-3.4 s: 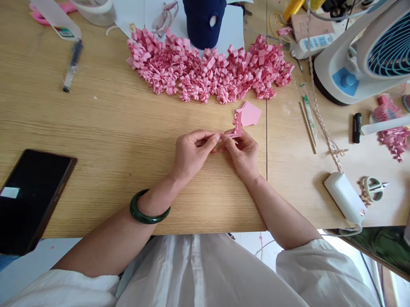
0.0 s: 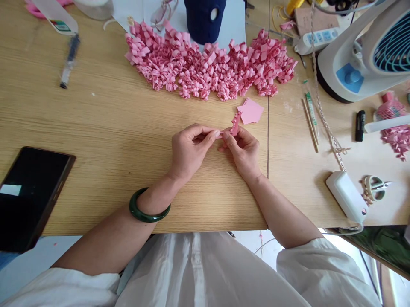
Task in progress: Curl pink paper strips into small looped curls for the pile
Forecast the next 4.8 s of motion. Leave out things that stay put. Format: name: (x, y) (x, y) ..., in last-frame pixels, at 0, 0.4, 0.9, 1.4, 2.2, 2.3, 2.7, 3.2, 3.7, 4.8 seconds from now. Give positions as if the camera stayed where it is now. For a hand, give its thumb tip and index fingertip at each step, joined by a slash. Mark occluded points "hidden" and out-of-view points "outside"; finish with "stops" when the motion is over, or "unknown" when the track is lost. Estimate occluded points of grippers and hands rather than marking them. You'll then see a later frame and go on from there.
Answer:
left hand: (219, 131)/(220, 137) (222, 133)/(219, 140) (223, 134)/(219, 139) (222, 134)/(217, 139) (221, 132)/(223, 134) (220, 132)/(223, 135) (220, 134)/(219, 138) (221, 134)/(216, 139) (214, 124)/(213, 136) (218, 132)/(218, 137)

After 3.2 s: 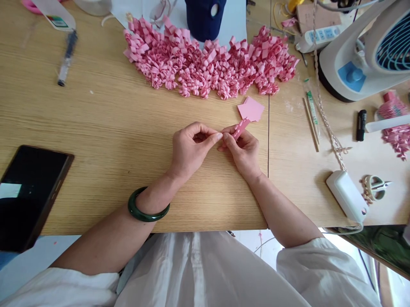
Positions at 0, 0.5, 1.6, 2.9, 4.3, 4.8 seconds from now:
left hand: (221, 133)/(216, 138) (215, 122)/(213, 135) (219, 131)/(218, 136) (218, 127)/(218, 136) (219, 135)/(217, 138) (219, 130)/(218, 133)

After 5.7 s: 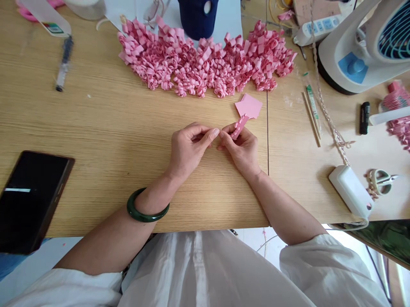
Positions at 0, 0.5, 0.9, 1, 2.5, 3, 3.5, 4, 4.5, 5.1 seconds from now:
pink fringed paper strip: (238, 128) (237, 129) (237, 129) (237, 129) (241, 128) (239, 130) (235, 130) (235, 130) (232, 129) (230, 124)
left hand: (217, 131)/(216, 139) (214, 130)/(216, 135) (214, 131)/(216, 135) (214, 131)/(216, 135) (218, 130)/(222, 133) (219, 128)/(220, 136) (214, 128)/(215, 135) (214, 130)/(215, 134) (217, 135)/(216, 136) (213, 128)/(212, 135)

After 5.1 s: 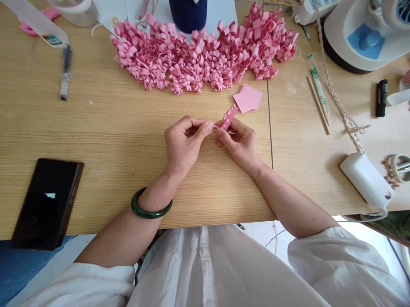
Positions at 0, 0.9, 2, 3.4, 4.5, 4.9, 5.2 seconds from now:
pink fringed paper strip: (228, 118) (231, 124) (234, 122) (226, 122) (219, 119) (223, 116) (225, 115)
right hand: (213, 129)/(214, 131) (212, 127)/(217, 133) (214, 125)/(218, 130) (213, 128)/(215, 128) (212, 125)/(217, 135) (216, 123)/(220, 133) (217, 121)/(220, 131)

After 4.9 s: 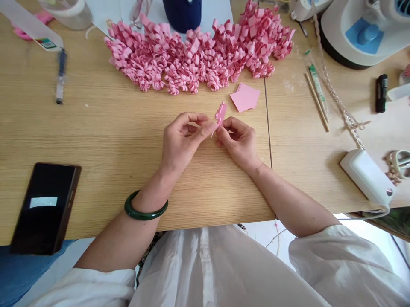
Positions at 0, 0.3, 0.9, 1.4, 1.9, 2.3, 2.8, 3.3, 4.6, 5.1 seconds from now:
left hand: (212, 121)/(206, 125) (205, 116)/(208, 128) (209, 127)/(212, 130) (210, 128)/(208, 133) (211, 126)/(208, 131) (208, 126)/(206, 131) (212, 126)/(207, 132) (212, 126)/(208, 132) (211, 122)/(212, 126) (206, 112)/(211, 124)

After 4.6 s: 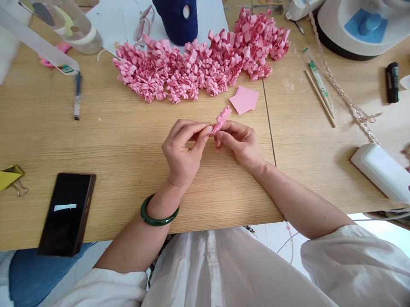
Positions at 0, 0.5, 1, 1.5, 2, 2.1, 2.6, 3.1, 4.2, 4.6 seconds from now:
left hand: (211, 126)/(212, 130) (205, 118)/(211, 128) (212, 125)/(214, 133) (212, 128)/(211, 133) (211, 128)/(209, 135) (212, 128)/(210, 135) (214, 131)/(215, 131) (215, 134)/(218, 125) (213, 128)/(214, 134) (210, 128)/(210, 132)

